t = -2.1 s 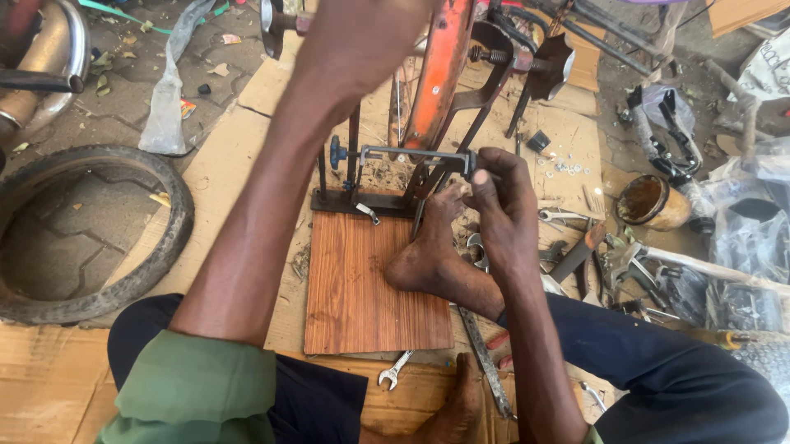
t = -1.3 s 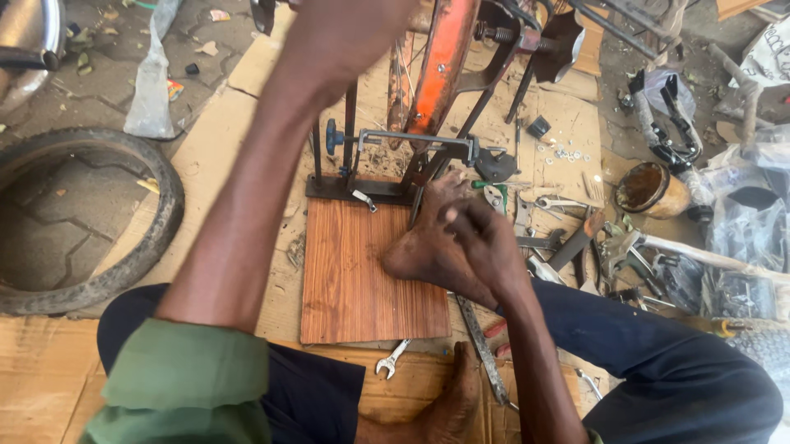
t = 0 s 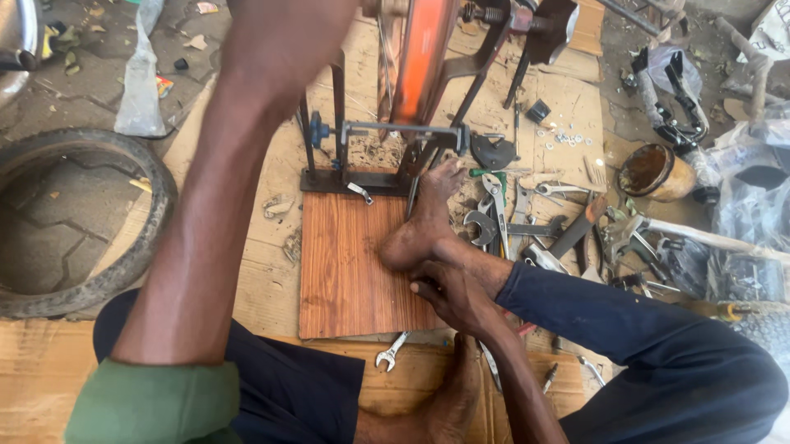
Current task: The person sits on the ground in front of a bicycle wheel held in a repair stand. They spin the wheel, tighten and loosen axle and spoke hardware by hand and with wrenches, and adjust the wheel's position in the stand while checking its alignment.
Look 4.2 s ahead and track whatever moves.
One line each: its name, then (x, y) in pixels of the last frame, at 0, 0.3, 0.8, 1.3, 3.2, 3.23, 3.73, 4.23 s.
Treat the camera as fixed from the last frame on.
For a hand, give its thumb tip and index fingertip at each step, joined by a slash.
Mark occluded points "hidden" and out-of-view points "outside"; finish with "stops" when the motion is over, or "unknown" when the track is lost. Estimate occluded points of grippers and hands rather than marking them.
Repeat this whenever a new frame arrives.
orange bicycle wheel: hidden (422, 54) (423, 34) (433, 14) (426, 30) (426, 30) (422, 39) (395, 68)
right hand: (412, 287)/(416, 280) (413, 291)/(417, 284) (412, 299)/(413, 292) (409, 305)/(413, 299) (413, 311)/(414, 298) (412, 311)/(413, 298) (413, 312)/(413, 302) (415, 320)/(415, 311)

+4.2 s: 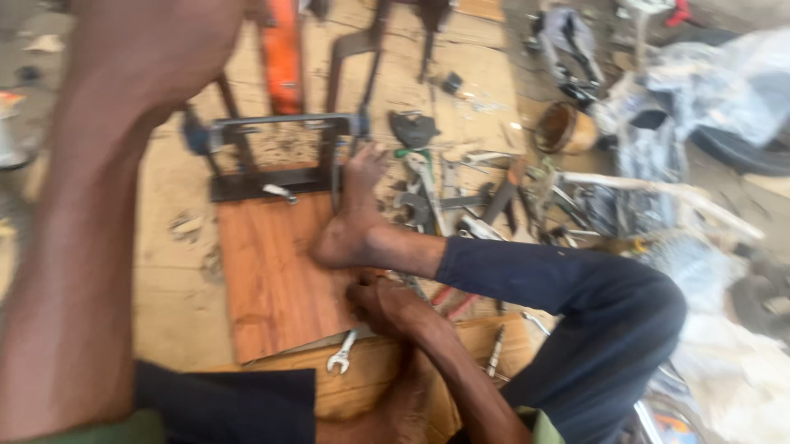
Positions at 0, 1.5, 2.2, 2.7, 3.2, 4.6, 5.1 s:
orange bicycle wheel: (281, 49) outside stops
metal wheel truing stand: (286, 128) (293, 122) (300, 118) (300, 111) (291, 116) (300, 118) (293, 107)
left hand: outside/(253, 21) outside outside outside outside outside outside
right hand: (360, 312)/(359, 303) outside outside outside outside outside outside

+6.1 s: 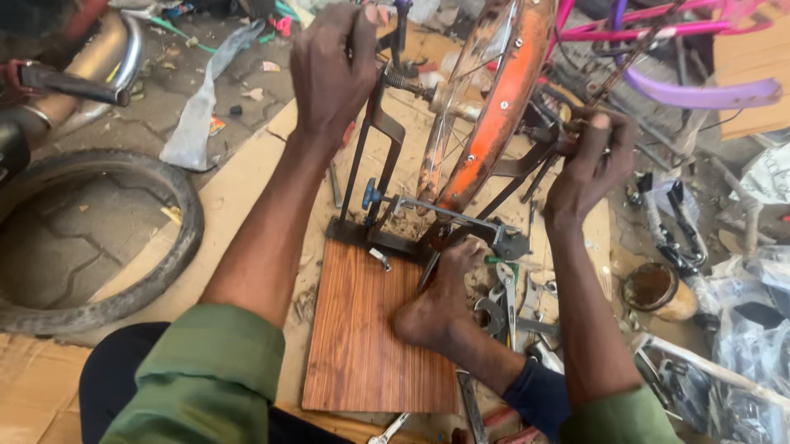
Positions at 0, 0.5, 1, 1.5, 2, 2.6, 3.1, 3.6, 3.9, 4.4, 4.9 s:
left hand: (371, 4)/(369, 27) outside/(357, 17) outside/(367, 34) outside/(363, 9) (369, 8)/(363, 24) (371, 154)/(359, 187) (368, 0)/(356, 36) outside/(368, 16) outside/(379, 6) (385, 1)/(363, 26) outside/(374, 9)
right hand: (613, 100)/(585, 112) (598, 98)/(572, 119) (580, 101)/(564, 129) (588, 95)/(569, 123) (599, 115)/(590, 115) (593, 121)/(578, 127) (618, 108)/(587, 119) (608, 90)/(576, 124) (629, 91)/(591, 106) (588, 111)/(569, 134) (575, 110)/(566, 135)

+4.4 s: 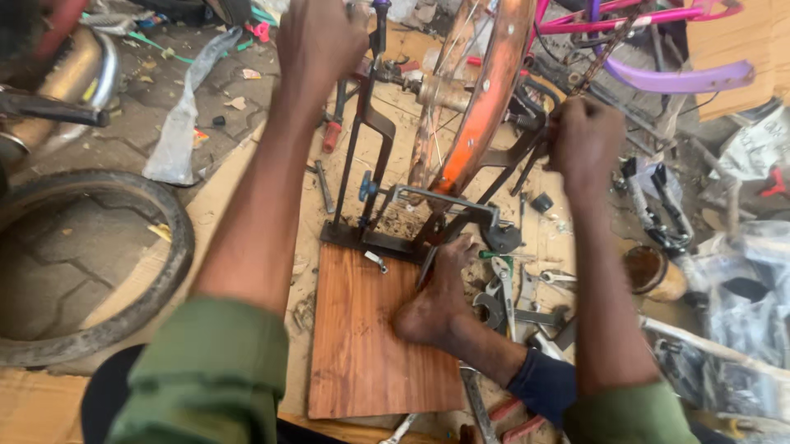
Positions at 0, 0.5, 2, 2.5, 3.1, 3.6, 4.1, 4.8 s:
left hand: (364, 2)/(343, 28) outside/(352, 10) unknown
right hand: (571, 101)/(554, 125) (558, 101)/(551, 126) (578, 88)/(558, 108) (568, 99)/(556, 118) (589, 80)/(566, 99) (595, 92)/(572, 104) (563, 103)/(552, 117) (568, 93)/(561, 112)

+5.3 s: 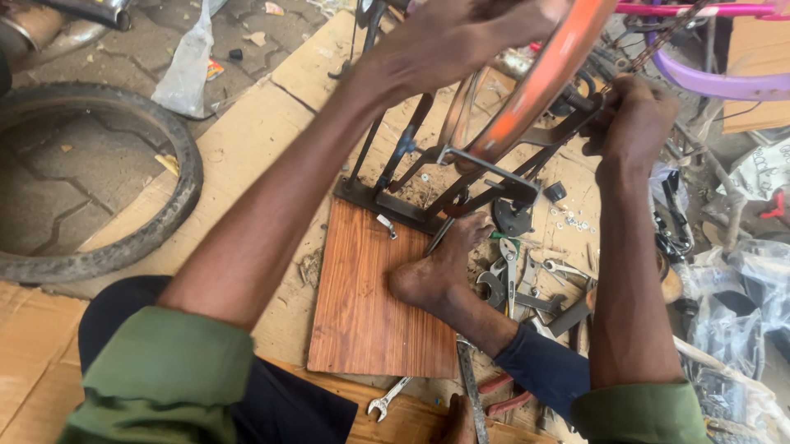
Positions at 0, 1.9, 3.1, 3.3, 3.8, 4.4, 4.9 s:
orange bicycle wheel: (525, 76) hidden hidden (516, 69) (520, 56) (512, 73) (514, 65)
metal wheel truing stand: (451, 160) (458, 183) stops
round silver spoke wrench: hidden hidden hidden hidden (667, 218) (569, 121) (552, 76)
left hand: (535, 35)/(512, 48) (451, 192)/(455, 177) unknown
right hand: (623, 76)/(614, 96) (509, 333)/(509, 342) (466, 344)/(464, 324) (472, 332)/(471, 311) (606, 264)/(606, 218) (537, 144)/(583, 102) (525, 91)/(566, 65)

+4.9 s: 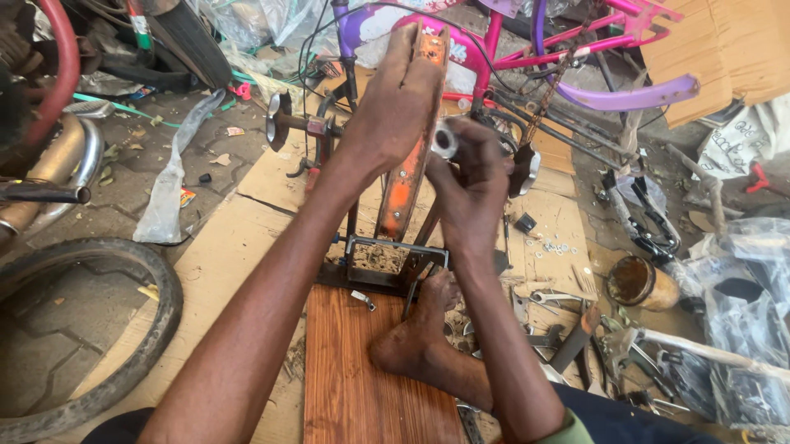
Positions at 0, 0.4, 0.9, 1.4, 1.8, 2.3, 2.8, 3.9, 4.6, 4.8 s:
left hand: (426, 59)/(426, 40) (430, 59)/(418, 27) (426, 38)/(428, 32) (431, 54)/(432, 67) (425, 60)/(432, 59) (427, 64)/(438, 50) (427, 57)/(426, 80) (427, 48)/(430, 63) (433, 29)/(423, 56) (430, 14)/(413, 24)
right hand: (425, 158)/(451, 130) (435, 153)/(432, 121) (429, 132)/(444, 127) (442, 153)/(448, 139) (434, 162)/(467, 126) (439, 139)/(432, 119) (412, 130)/(435, 126) (412, 123)/(437, 122) (432, 157)/(448, 135) (424, 171)/(435, 127)

